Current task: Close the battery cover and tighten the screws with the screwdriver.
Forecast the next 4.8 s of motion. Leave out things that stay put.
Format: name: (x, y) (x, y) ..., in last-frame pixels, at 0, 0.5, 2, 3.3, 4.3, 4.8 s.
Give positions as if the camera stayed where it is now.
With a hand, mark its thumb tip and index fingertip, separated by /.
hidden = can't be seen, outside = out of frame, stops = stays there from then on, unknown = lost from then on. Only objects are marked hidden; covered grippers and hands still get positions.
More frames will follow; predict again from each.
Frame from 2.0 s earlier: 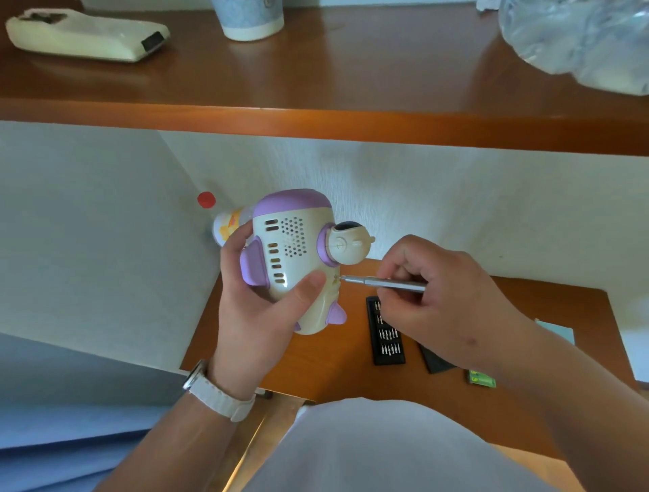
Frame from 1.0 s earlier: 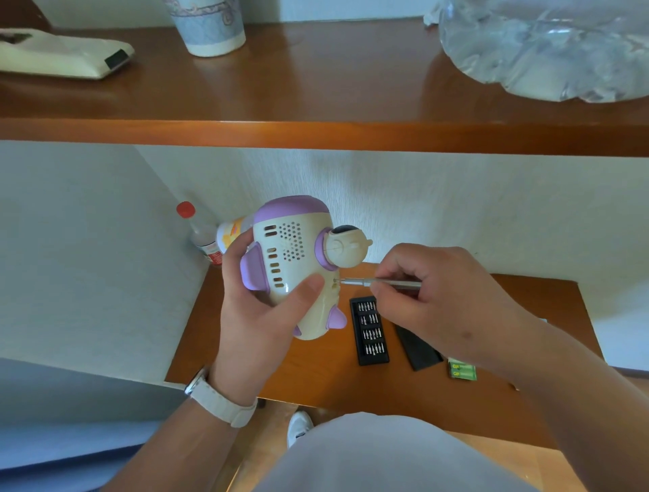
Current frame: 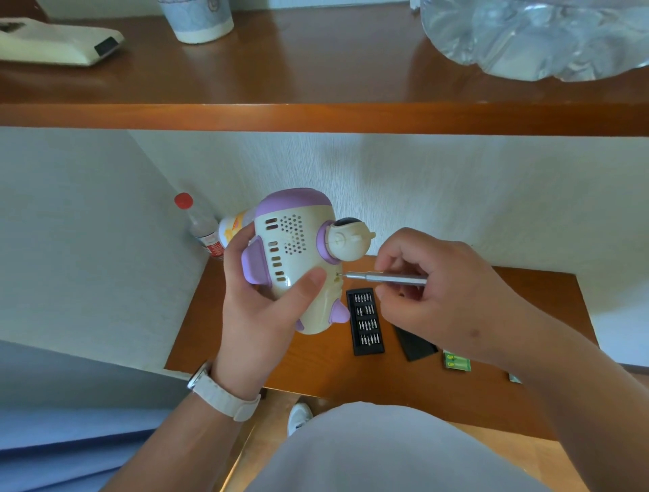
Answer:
white and purple toy airplane: (297, 258) (286, 254) (264, 244) (267, 248) (276, 272) (283, 294)
silver screwdriver: (391, 278) (381, 274) (347, 266) (343, 269) (335, 277) (340, 290)
left hand: (317, 272)/(266, 224) (309, 268)/(259, 220) (290, 263)/(246, 218) (293, 266)/(250, 224) (285, 270)/(274, 256) (279, 292)/(289, 288)
right hand: (375, 291)/(378, 283) (362, 272)/(363, 278) (335, 269)/(335, 262) (328, 267)/(338, 277) (342, 279)/(343, 290) (350, 298)/(337, 309)

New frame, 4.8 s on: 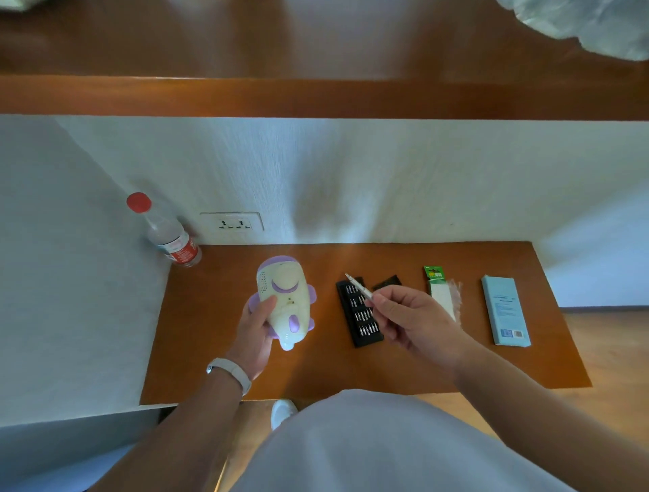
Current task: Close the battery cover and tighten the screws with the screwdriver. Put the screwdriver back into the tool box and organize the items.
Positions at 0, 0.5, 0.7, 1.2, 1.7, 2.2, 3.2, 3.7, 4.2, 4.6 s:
white and purple toy airplane: (284, 299) (276, 305) (272, 307) (275, 300) stops
silver screwdriver: (363, 290) (344, 306) (337, 307) (323, 308) (292, 307) (314, 300) (363, 322) (349, 315) stops
left hand: (278, 298)/(282, 290) (279, 302)/(285, 295) (268, 305)/(276, 294) (249, 308)/(243, 303) (279, 316)/(289, 306) (308, 292)/(318, 294) (363, 308)/(369, 314) (346, 303)/(345, 309) (346, 303)/(342, 310) (345, 309)/(340, 307)
right hand: (371, 296)/(366, 312) (355, 313)/(351, 327) (348, 313)/(342, 326) (334, 313)/(329, 325) (303, 313)/(300, 323) (332, 294)/(330, 305) (396, 281)/(395, 283) (370, 300)/(366, 301) (359, 300)/(357, 303) (358, 302)/(365, 296)

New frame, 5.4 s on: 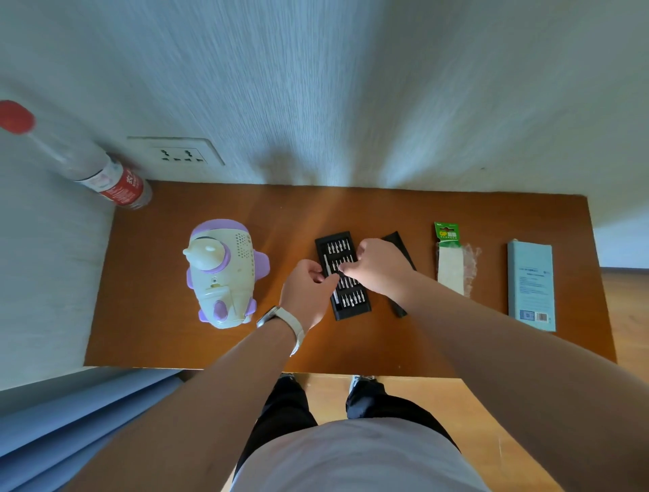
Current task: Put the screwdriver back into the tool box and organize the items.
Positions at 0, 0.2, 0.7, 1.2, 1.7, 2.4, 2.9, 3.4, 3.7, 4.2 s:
silver screwdriver: (332, 281) (328, 280) (320, 274) (303, 272) (295, 264) (312, 256) (305, 251) (293, 255) (281, 240) (279, 235)
black screwdriver bit tray: (343, 275) (340, 279) (332, 271) (317, 269) (309, 260) (327, 253) (322, 248) (311, 251) (297, 229) (281, 211)
black tool case cover: (399, 259) (399, 259) (399, 259) (393, 261) (400, 266) (405, 269) (410, 284) (417, 289) (416, 288) (394, 299)
left hand: (332, 271)/(323, 269) (332, 277)/(323, 269) (325, 270)/(326, 260) (306, 268)/(307, 255) (298, 258)/(299, 244) (317, 246)/(317, 235) (308, 240)/(306, 229) (293, 245)/(298, 231) (282, 228)/(283, 216) (273, 218)/(265, 204)
right hand: (342, 266)/(360, 265) (338, 270)/(355, 267) (384, 263)/(387, 261) (385, 286)/(412, 251) (397, 276)/(397, 252) (415, 272)/(395, 250) (414, 256)/(373, 253) (410, 279)/(394, 250) (394, 316)/(395, 261) (383, 340)/(384, 286)

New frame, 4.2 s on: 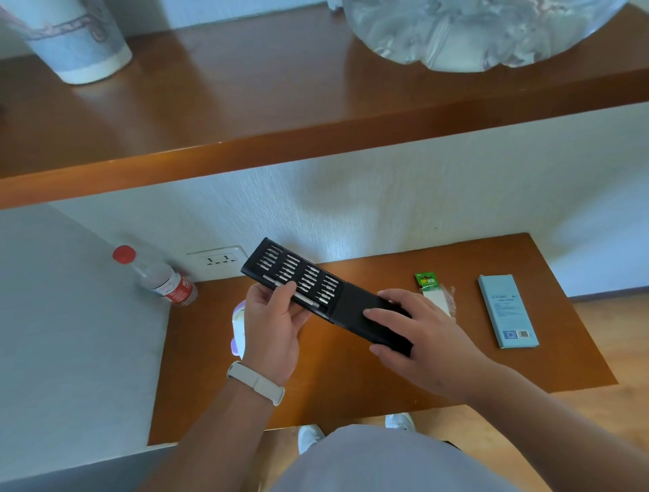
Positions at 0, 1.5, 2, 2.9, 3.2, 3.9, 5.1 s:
silver screwdriver: (295, 293) (310, 316) (312, 315) hidden hidden hidden hidden
black screwdriver bit tray: (294, 279) (305, 299) (300, 300) (289, 325) (296, 318) hidden hidden
black tool case cover: (371, 318) (375, 303) (389, 285) (360, 310) (354, 321) (355, 338) (424, 308)
left hand: (290, 283)/(284, 276) (300, 284)/(295, 269) (288, 290)/(284, 276) (298, 313)/(287, 299) (331, 317)/(313, 299) (338, 334)/(321, 308) (415, 309)/(411, 299)
right hand: (374, 351)/(367, 314) (385, 336)/(371, 301) (404, 283)/(415, 259) (376, 305)/(388, 269) (368, 318)/(382, 278) (375, 323)/(380, 310) (450, 332)/(449, 334)

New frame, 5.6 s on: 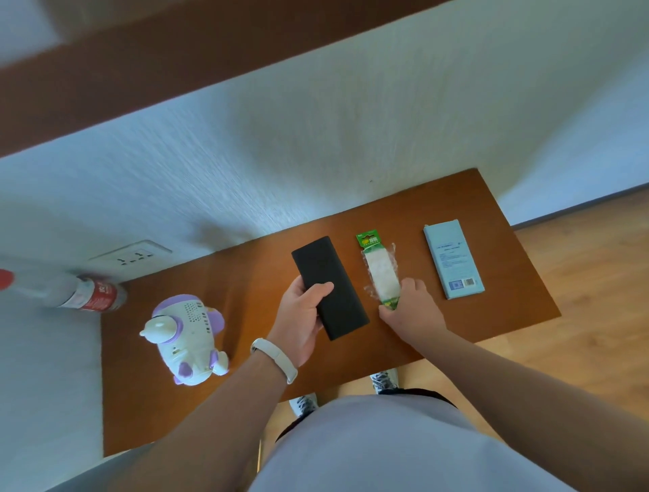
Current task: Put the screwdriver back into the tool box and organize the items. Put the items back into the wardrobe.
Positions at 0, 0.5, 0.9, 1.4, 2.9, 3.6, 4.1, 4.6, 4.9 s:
black tool case cover: (330, 288) (319, 289) (319, 303) (323, 310) (381, 307) (382, 326) (497, 352) outside outside
green and white battery package: (380, 270) (370, 258) (314, 264) (298, 270) (371, 260) (373, 270) (547, 297) outside outside
light blue cardboard box: (453, 260) (453, 260) (453, 260) (453, 260) (460, 267) (461, 301) (604, 366) outside outside
left hand: (330, 284)/(328, 272) (315, 284)/(316, 271) (339, 298)/(336, 275) (327, 299)/(324, 276) (379, 291)/(375, 271) (381, 301)/(385, 278) (512, 323)/(514, 297) outside outside
right hand: (379, 305)/(400, 287) (367, 297)/(389, 277) (323, 308)/(343, 278) (340, 307)/(354, 267) (437, 286)/(463, 257) (456, 318)/(465, 295) (597, 383)/(608, 360) outside outside

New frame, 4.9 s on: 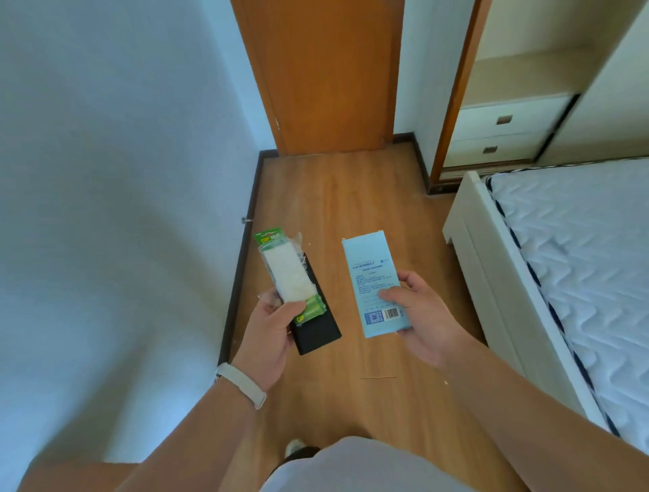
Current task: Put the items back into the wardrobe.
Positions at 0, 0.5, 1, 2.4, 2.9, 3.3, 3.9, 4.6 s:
black tool case cover: (313, 326) (361, 225) (393, 147) (494, 52) (493, 26) (510, 26) (561, 9) (543, 24)
green and white battery package: (289, 276) (352, 187) (394, 114) (501, 29) (503, 6) (520, 6) outside (535, 10)
light blue cardboard box: (375, 283) (420, 195) (449, 119) (540, 34) (533, 4) outside outside (578, 8)
left hand: (305, 304)/(300, 288) (360, 207)/(358, 198) (392, 131)/(394, 126) (499, 40)/(501, 37) (502, 13)/(500, 14) (518, 16)/(519, 13) (564, 0)/(561, 0) (542, 17)/(538, 15)
right hand: (377, 295)/(380, 276) (421, 205)/(425, 198) (447, 131)/(454, 123) (534, 45)/(541, 43) (530, 13)/(536, 13) (548, 7)/(553, 6) outside (575, 19)/(575, 19)

